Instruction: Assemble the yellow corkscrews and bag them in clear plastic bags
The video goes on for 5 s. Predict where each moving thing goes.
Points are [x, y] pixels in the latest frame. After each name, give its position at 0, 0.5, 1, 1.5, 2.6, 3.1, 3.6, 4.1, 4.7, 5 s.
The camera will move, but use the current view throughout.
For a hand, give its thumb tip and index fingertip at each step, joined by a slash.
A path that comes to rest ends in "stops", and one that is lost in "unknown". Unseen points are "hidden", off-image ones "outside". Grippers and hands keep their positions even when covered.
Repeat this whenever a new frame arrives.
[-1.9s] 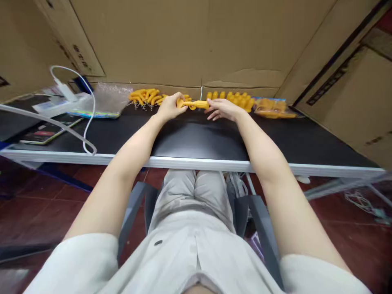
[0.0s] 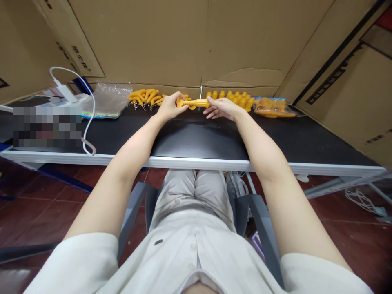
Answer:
yellow corkscrew with sleeve: [195, 103] [195, 102] [195, 103] [195, 102] [198, 101] [210, 86] [196, 100] [198, 104] stops
yellow corkscrew sleeve: hidden hidden hidden hidden hidden hidden [209, 97] [209, 97] [211, 104] [216, 108]
left hand: [186, 108]/[183, 102] [187, 108]/[183, 103] [186, 108]/[183, 103] [186, 108]/[184, 102] [186, 110]/[187, 101] [178, 110]/[179, 111] [178, 111]/[179, 113] [170, 108]/[174, 107] [161, 114]/[162, 107] [160, 113]/[158, 106]
right hand: [200, 97]/[205, 108] [200, 93]/[204, 107] [200, 100]/[203, 103] [200, 95]/[205, 104] [204, 95]/[206, 100] [210, 89]/[213, 83] [197, 110]/[191, 102] [205, 103]/[204, 90] [211, 99]/[210, 96] [216, 103]/[214, 102]

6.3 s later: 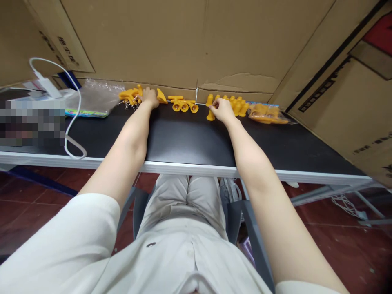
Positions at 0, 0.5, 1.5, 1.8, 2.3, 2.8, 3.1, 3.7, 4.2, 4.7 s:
yellow T-handle corkscrew: [160, 96] [165, 96] [179, 96] [181, 100] stops
yellow corkscrew sleeve: [211, 113] [211, 112] [200, 107] [201, 107] [200, 106] [198, 106] stops
right hand: [210, 107]/[209, 108] [205, 117]/[210, 112] [196, 114]/[196, 110] [195, 114]/[197, 108] [197, 114]/[196, 108] [197, 115]/[199, 104] [192, 103]/[203, 110] [197, 110]/[202, 106] [198, 96]/[202, 109] [197, 101]/[203, 107]

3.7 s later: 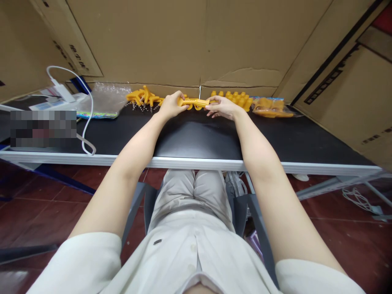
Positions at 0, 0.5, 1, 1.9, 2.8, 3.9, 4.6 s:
right hand: [201, 107]/[206, 103] [202, 94]/[206, 106] [201, 99]/[207, 105] [201, 96]/[204, 103] [201, 91]/[203, 102] stops

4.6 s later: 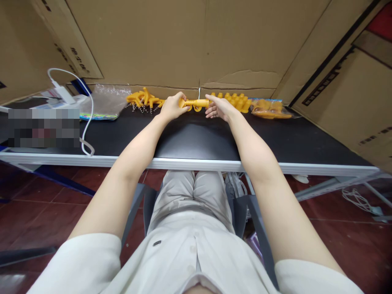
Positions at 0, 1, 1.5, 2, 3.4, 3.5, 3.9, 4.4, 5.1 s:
yellow T-handle corkscrew: [186, 103] [204, 95] [199, 102] stops
yellow corkscrew sleeve: [201, 103] [214, 98] [204, 107] stops
yellow T-handle corkscrew: hidden [163, 102] [163, 102] [163, 102] [167, 111] [168, 113] [166, 118] [169, 116] [182, 111]
yellow corkscrew sleeve: hidden hidden [212, 97] [212, 97] [219, 111] [219, 111] [219, 109] [214, 107] [206, 111]
left hand: [186, 109]/[185, 102] [175, 116]/[178, 102] [182, 114]/[182, 103] unknown
right hand: [202, 93]/[205, 104] [207, 101]/[210, 94] [201, 113]/[200, 103] [207, 102]/[205, 97] [215, 112]/[218, 107] unknown

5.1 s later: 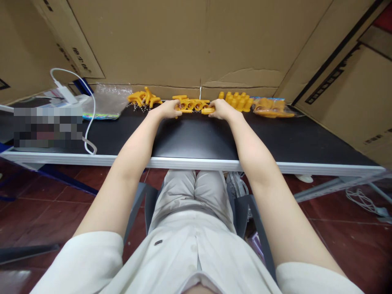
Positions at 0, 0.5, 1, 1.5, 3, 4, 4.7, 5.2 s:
yellow T-handle corkscrew: [183, 110] [186, 108] [185, 107] [185, 104] [184, 103] [204, 81] [206, 100] [207, 98]
yellow corkscrew sleeve: [208, 110] [202, 108] [200, 106] [201, 104] [199, 103] [217, 87] [210, 107] hidden
left hand: [179, 114]/[181, 109] [184, 114]/[185, 107] [182, 113]/[184, 107] [183, 111]/[184, 102] [186, 108]/[183, 100] [182, 114]/[181, 98] [183, 116]/[181, 102] [184, 115]/[181, 103]
right hand: [210, 117]/[207, 111] [202, 116]/[199, 111] [199, 113]/[205, 107] [204, 90]/[204, 113] [203, 101]/[203, 101] [206, 87]/[212, 81] [209, 113]/[209, 100] [203, 118]/[200, 100]

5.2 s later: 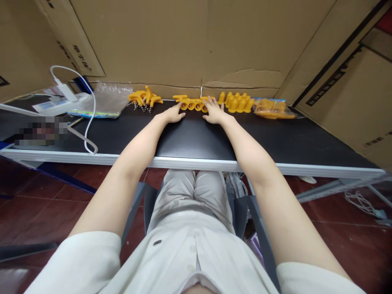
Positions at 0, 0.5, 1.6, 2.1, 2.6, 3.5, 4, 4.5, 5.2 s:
clear plastic bag: [110, 100] [110, 100] [110, 100] [111, 97] [131, 102] [162, 110] [163, 111] [164, 112] [169, 98]
yellow corkscrew with sleeve: [183, 103] [183, 103] [183, 103] [183, 103] [183, 103] [183, 103] [186, 101] [188, 97] [194, 98]
left hand: [184, 114]/[181, 102] [186, 114]/[184, 100] [134, 112]/[124, 107] [155, 119]/[145, 109] unknown
right hand: [203, 118]/[201, 99] [206, 118]/[202, 104] [209, 117]/[207, 103] [209, 116]/[207, 103] [209, 117]/[206, 104] [194, 110]/[185, 103] [190, 110]/[189, 101] [198, 100]/[198, 92] [201, 102]/[199, 94]

